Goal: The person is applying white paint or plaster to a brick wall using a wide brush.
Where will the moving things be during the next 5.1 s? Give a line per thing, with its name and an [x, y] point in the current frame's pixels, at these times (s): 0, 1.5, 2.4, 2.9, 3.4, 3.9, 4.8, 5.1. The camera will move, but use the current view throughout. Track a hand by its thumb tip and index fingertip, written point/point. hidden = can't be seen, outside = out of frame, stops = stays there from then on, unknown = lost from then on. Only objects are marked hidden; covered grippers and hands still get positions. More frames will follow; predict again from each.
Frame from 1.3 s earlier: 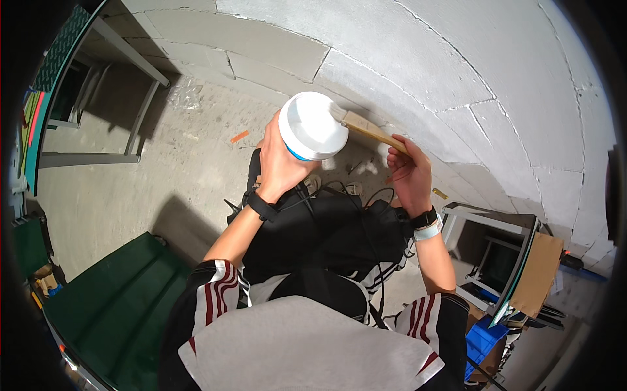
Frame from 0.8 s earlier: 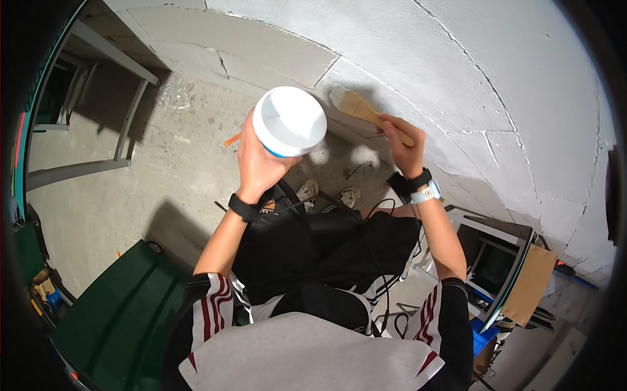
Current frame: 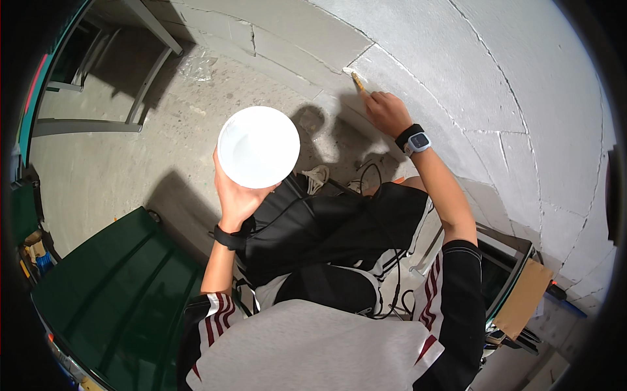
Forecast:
wide wooden paint brush: [360, 85] [382, 102] [368, 95] [362, 90] [355, 89] [359, 89] [368, 89] [372, 104]
left hand: [279, 179]/[229, 138] [278, 180]/[241, 143] [278, 177]/[242, 141] [277, 177]/[242, 141] [278, 177]/[242, 141] [277, 178]/[241, 143] [276, 176]/[247, 144] [276, 175]/[250, 146]
right hand: [368, 103]/[366, 99] [384, 120]/[383, 114] [376, 122]/[373, 113] [369, 117]/[365, 107] [363, 112]/[361, 107] [364, 112]/[365, 111] [373, 116]/[373, 109] [376, 127]/[375, 119]

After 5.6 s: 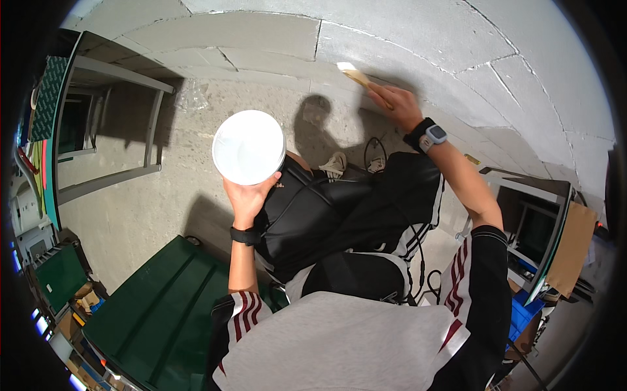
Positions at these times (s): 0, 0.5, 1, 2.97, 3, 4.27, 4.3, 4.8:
white paint tub with blue label: [249, 148] [249, 148] [246, 148] [334, 180] [334, 178] [327, 130] [325, 131] [283, 155]
wide wooden paint brush: [362, 80] [385, 76] [356, 68] [392, 184] [396, 179] [406, 98] [404, 93] [384, 81]
left hand: [277, 175]/[250, 157] [277, 176]/[250, 156] [274, 172]/[243, 154] [341, 205]/[295, 156] [341, 204]/[293, 154] [330, 166]/[303, 113] [328, 165]/[300, 113] [298, 184]/[259, 142]
right hand: [368, 95]/[369, 85] [398, 83]/[393, 83] [364, 81]/[364, 74] [431, 179]/[404, 176] [439, 169]/[407, 170] [443, 108]/[428, 113] [441, 102]/[425, 106] [398, 103]/[394, 97]

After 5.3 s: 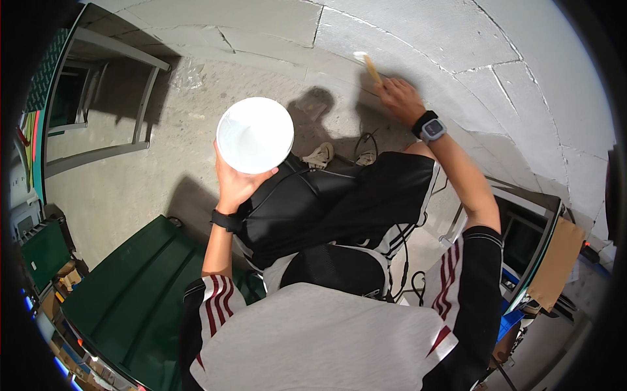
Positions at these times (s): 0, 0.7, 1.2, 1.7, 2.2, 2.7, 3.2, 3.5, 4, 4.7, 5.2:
wide wooden paint brush: [372, 70] [367, 70] [366, 65] [367, 64] [356, 74] [376, 75] [367, 69] [361, 77] [366, 79] [386, 76] [384, 73]
right hand: [383, 92]/[382, 86] [385, 95]/[380, 88] [386, 94]/[381, 85] [378, 90]/[369, 78] [376, 100]/[364, 91] [385, 101]/[384, 96] [377, 93]/[373, 85] [370, 104]/[369, 102] [377, 106]/[377, 105] [397, 101]/[394, 100] [395, 100]/[388, 91]

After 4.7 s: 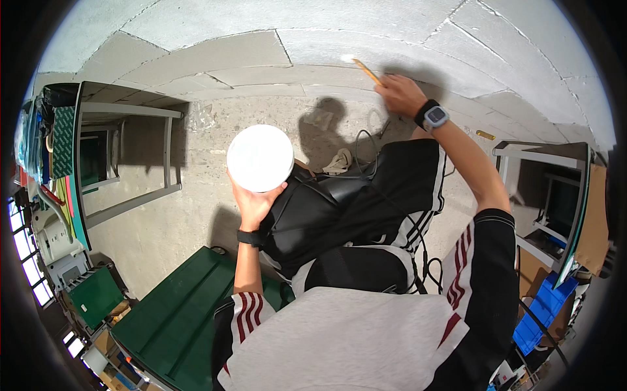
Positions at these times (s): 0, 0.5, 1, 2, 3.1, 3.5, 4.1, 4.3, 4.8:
white paint tub with blue label: [261, 158] [259, 156] [261, 152] [264, 153] [299, 168] [301, 172] [306, 170] [310, 167] [324, 171]
wide wooden paint brush: [365, 70] [362, 68] [420, 93] [335, 110] [340, 190] [342, 211] [311, 187] [302, 180] [329, 190]
left hand: [285, 184]/[244, 159] [284, 184]/[246, 157] [284, 177]/[241, 152] [287, 177]/[233, 150] [309, 188]/[241, 155] [316, 191]/[235, 161] [324, 190]/[243, 155] [324, 188]/[247, 153] [331, 188]/[264, 156]
right hand: [383, 91]/[381, 91] [381, 90]/[372, 84] [431, 114]/[426, 98] [408, 80]/[384, 105] [369, 194]/[365, 188] [369, 224]/[364, 215] [327, 206]/[333, 190] [330, 205]/[334, 188] [342, 215]/[343, 193]

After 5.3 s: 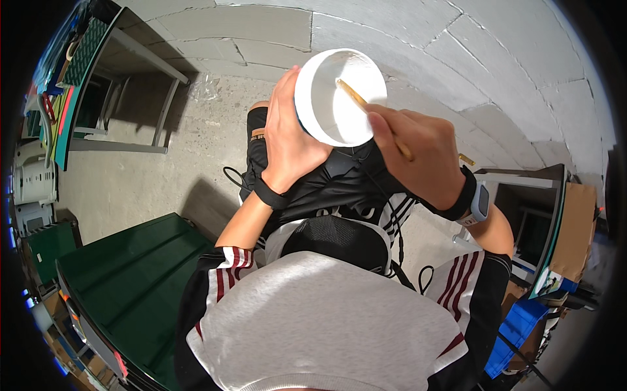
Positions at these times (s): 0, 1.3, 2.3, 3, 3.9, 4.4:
white paint tub with blue label: [340, 98] [301, 104] [256, 119] [254, 121] [252, 117] [251, 117]
wide wooden paint brush: [364, 107] [397, 81] [387, 73] [414, 90] [412, 83] [417, 85]
left hand: [339, 125]/[304, 72] [309, 136]/[278, 90] [274, 145]/[243, 119] [272, 147]/[242, 121] [268, 142]/[239, 117] [266, 142]/[238, 117]
right hand: [375, 119]/[371, 113] [421, 91]/[409, 90] [394, 84]/[394, 80] [419, 96]/[418, 92] [420, 91]/[418, 88] [425, 93]/[422, 89]

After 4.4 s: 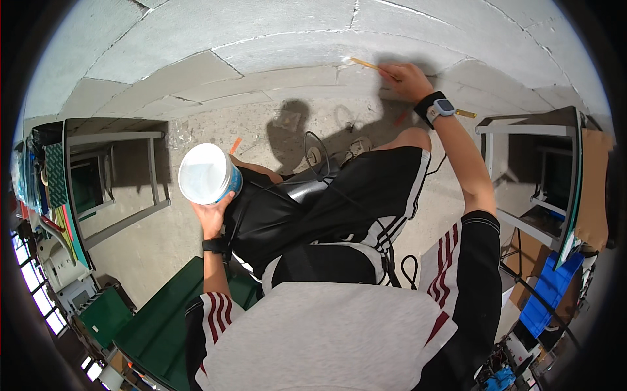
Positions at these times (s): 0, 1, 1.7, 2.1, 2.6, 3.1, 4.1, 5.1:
wide wooden paint brush: [368, 65] [326, 72] [315, 73] [361, 78] [364, 72] [372, 78] [344, 75] [362, 70]
right hand: [380, 72]/[377, 67] [338, 88]/[334, 78] [343, 88]/[325, 83] [371, 96]/[365, 89] [377, 96]/[377, 91] [379, 98]/[380, 95] [356, 92]/[355, 90] [376, 92]/[374, 89]

